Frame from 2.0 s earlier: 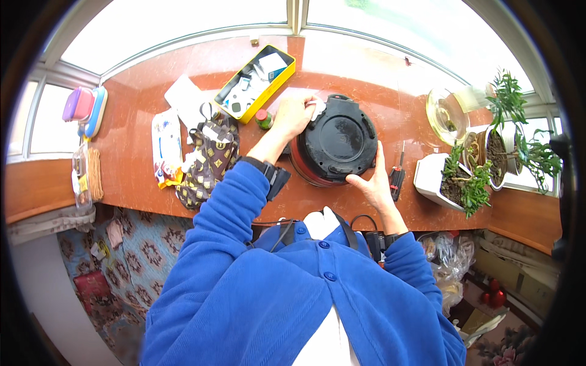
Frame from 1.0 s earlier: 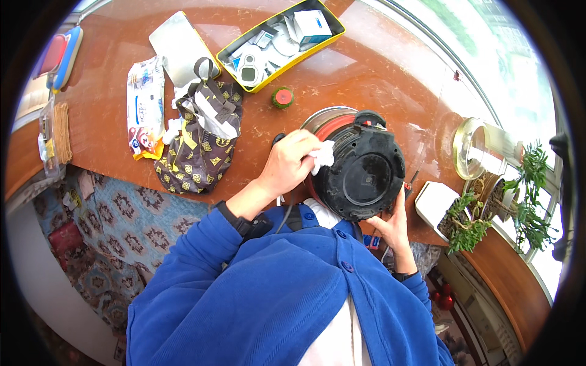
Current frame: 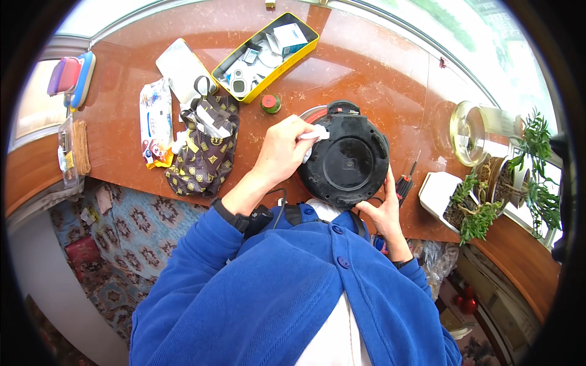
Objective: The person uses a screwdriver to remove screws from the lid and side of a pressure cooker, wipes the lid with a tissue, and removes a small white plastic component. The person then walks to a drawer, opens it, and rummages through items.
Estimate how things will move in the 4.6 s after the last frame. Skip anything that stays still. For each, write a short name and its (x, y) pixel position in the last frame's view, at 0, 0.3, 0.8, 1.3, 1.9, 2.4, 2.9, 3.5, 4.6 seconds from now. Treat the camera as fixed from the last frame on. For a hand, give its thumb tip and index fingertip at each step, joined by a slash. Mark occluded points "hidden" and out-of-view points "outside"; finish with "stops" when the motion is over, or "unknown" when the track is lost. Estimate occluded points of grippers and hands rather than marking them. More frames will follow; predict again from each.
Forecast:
crumpled white tissue: (315, 137) (310, 184) (345, 137) (346, 122) (372, 134) (371, 132) (369, 131) (370, 173) (357, 182)
left hand: (313, 137)/(314, 132) (304, 181)/(309, 178) (339, 135)/(338, 127) (340, 119)/(340, 115) (363, 129)/(366, 128) (374, 152)/(374, 150) (363, 127)/(367, 125) (356, 178)/(366, 177) (350, 181)/(359, 178)
right hand: (354, 205)/(388, 162) (353, 205)/(386, 160) (351, 203)/(386, 161) (346, 195)/(382, 156) (343, 194)/(378, 154) (344, 193)/(379, 152) (340, 192)/(374, 150) (340, 190)/(374, 149) (342, 183)/(375, 142)

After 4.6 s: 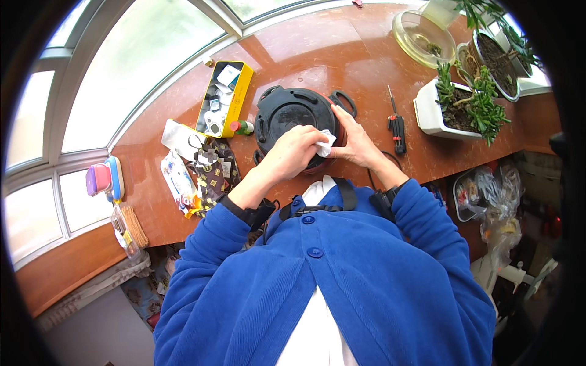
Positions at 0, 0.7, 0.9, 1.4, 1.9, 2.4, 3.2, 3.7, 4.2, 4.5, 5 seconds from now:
crumpled white tissue: (325, 143) (323, 172) (349, 140) (329, 158) (336, 130) (334, 143) (330, 117) (285, 143) (272, 143) (282, 153) (321, 116)
left hand: (317, 146)/(324, 139) (320, 171)/(321, 158) (295, 157)/(281, 125) (299, 169)/(276, 114) (298, 168)/(277, 116) (297, 169)/(276, 117) (297, 168)/(270, 113) (302, 171)/(272, 110) (289, 198)/(239, 157) (292, 200)/(243, 164) (286, 200)/(244, 168)
right hand: (322, 154)/(333, 105) (328, 177)/(325, 165) (351, 141)/(349, 135) (332, 156)/(334, 155) (337, 123)/(338, 123) (335, 149)/(331, 143) (335, 123)/(330, 110) (290, 137)/(289, 135) (275, 140)/(275, 139) (286, 153)/(286, 152) (328, 118)/(324, 116)

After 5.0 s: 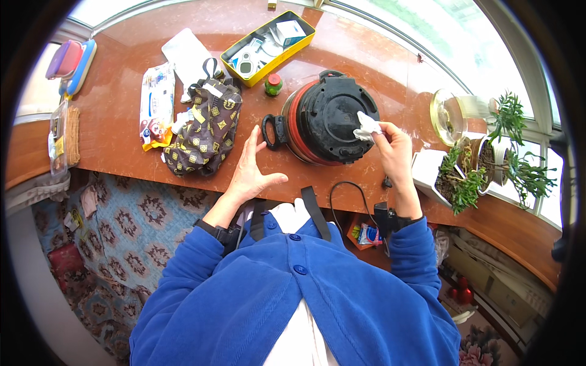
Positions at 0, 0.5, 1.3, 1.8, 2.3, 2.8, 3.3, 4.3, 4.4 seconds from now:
steel pressure cooker with red and black base: (330, 119) (330, 119) (330, 119) (330, 119) (330, 119) (331, 121) (332, 139) (350, 146) (351, 143)
crumpled white tissue: (366, 127) (322, 167) (279, 158) (274, 173) (273, 140) (271, 125) (287, 182) (309, 160) (314, 166)
left hand: (288, 180)/(255, 125) (318, 178)/(324, 164) (273, 162)/(280, 156) (270, 171)/(276, 164) (267, 144)/(272, 138) (265, 127)/(268, 118) (280, 185)/(287, 181) (315, 162)/(316, 156) (319, 169)/(321, 163)
right hand: (372, 132)/(369, 128) (327, 174)/(326, 158) (343, 210)/(343, 202) (342, 218)/(342, 211) (339, 220)/(340, 213) (335, 219)/(335, 211) (339, 210)/(345, 200) (383, 154)/(398, 156) (386, 147)/(401, 147)

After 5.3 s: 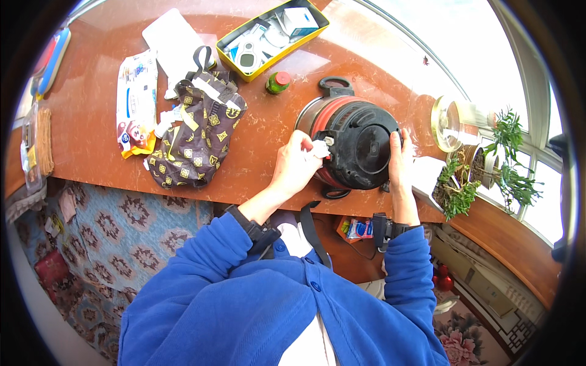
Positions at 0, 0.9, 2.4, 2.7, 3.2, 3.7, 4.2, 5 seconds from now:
steel pressure cooker with red and black base: (348, 142) (353, 139) (357, 135) (350, 134) (369, 138) (369, 143) (370, 144) (384, 152)
crumpled white tissue: (319, 149) (276, 116) stops
left hand: (320, 155)/(309, 147) (326, 136)/(328, 128) (325, 128)/(316, 141) (351, 140)/(342, 144) (398, 164)/(391, 161) (380, 146)/(375, 111) (384, 146)/(379, 112) (394, 165)/(400, 136)
right hand: (393, 133)/(399, 125) (391, 131)/(410, 125) (403, 130)/(410, 125) (418, 142)/(399, 131) (408, 170)/(423, 149) (402, 167)/(412, 145) (405, 170)/(413, 146) (419, 176)/(415, 160)

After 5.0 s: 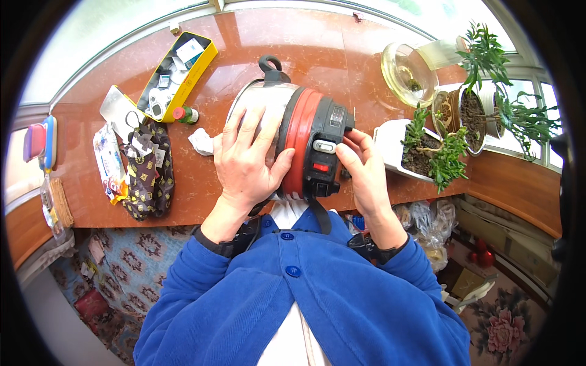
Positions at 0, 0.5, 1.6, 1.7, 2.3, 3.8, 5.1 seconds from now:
steel pressure cooker with red and black base: (291, 137) (296, 143) (276, 117) (276, 116) (278, 115) (273, 113) (266, 112)
black and red screwdriver: (353, 119) (353, 119) (353, 119) (353, 119) (353, 119) (353, 119) (351, 182)
left hand: (289, 149)/(278, 114) (301, 176)/(283, 143) (224, 122)/(229, 132) (222, 121)/(228, 132) (223, 111)/(228, 122) (221, 121)/(231, 135) (217, 97)/(224, 114)
right hand: (334, 149)/(344, 130) (328, 174)/(348, 144) (307, 162)/(317, 118) (306, 161)/(318, 116) (306, 156)/(319, 121) (308, 147)/(323, 134) (342, 194)/(352, 172)

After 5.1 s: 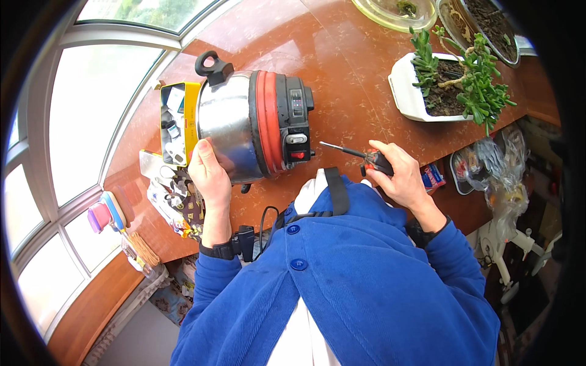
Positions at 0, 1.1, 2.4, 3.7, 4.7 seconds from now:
steel pressure cooker with red and black base: (254, 124) (252, 123) (256, 103) stops
black and red screwdriver: (370, 158) (317, 142) (360, 134) hidden hidden
left hand: (199, 142)/(219, 146) (196, 137)/(215, 144) (206, 68)/(219, 85) stops
right hand: (372, 170)/(373, 142) (326, 152)/(321, 124) (298, 99)/(295, 77) (294, 93)/(299, 85) (305, 102)/(309, 94)

